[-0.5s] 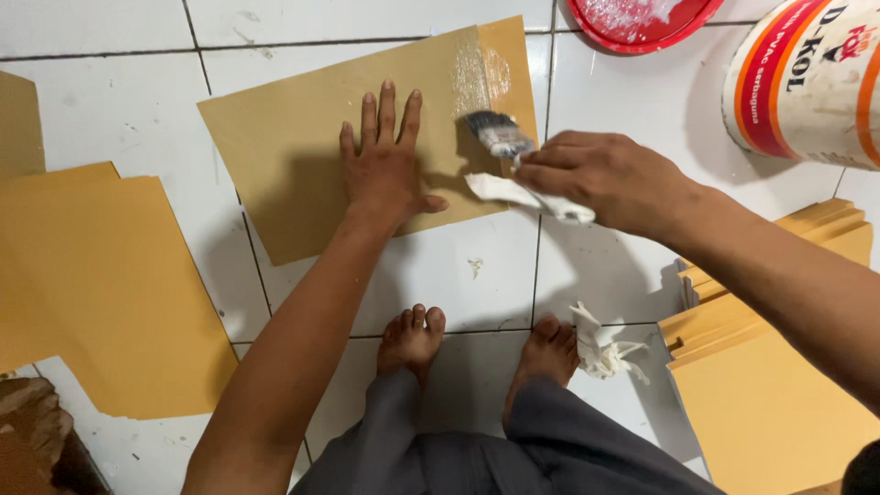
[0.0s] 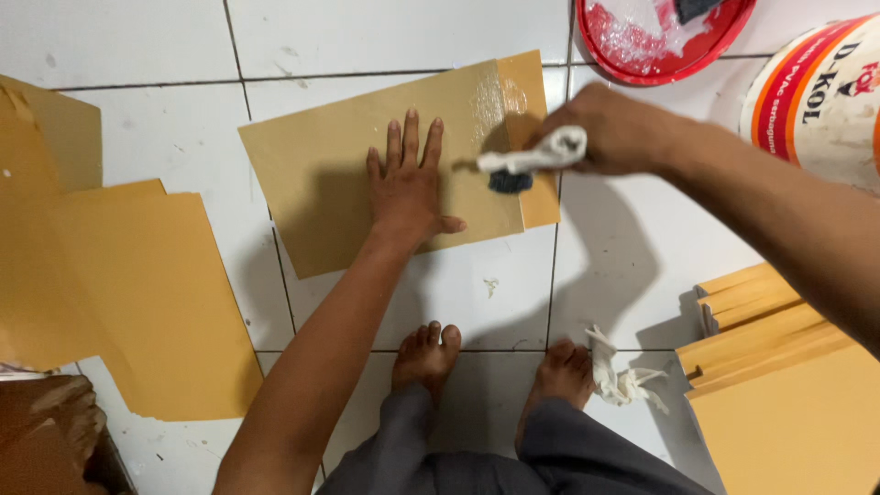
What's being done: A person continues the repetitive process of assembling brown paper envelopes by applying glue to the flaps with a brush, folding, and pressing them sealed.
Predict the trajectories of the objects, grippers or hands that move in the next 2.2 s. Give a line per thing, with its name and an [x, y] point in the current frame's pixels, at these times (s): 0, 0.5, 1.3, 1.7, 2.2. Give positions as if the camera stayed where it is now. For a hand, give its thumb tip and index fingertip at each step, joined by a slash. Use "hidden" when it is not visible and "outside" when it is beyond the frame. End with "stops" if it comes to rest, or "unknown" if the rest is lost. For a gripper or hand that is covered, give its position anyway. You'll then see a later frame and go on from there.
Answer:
glue brush with white-wrapped handle: [529, 161] [692, 11] [747, 48] stops
brown paper envelope: [406, 162] [407, 161] [398, 163] [385, 173] [385, 172]
left hand: [462, 238]/[437, 129] [460, 236]/[439, 130] [458, 238]/[439, 130] [499, 178]/[472, 171] [487, 160]/[473, 178]
right hand: [543, 179]/[526, 170] outside [531, 199]/[557, 184] [515, 200]/[517, 203] [589, 343]/[598, 337]

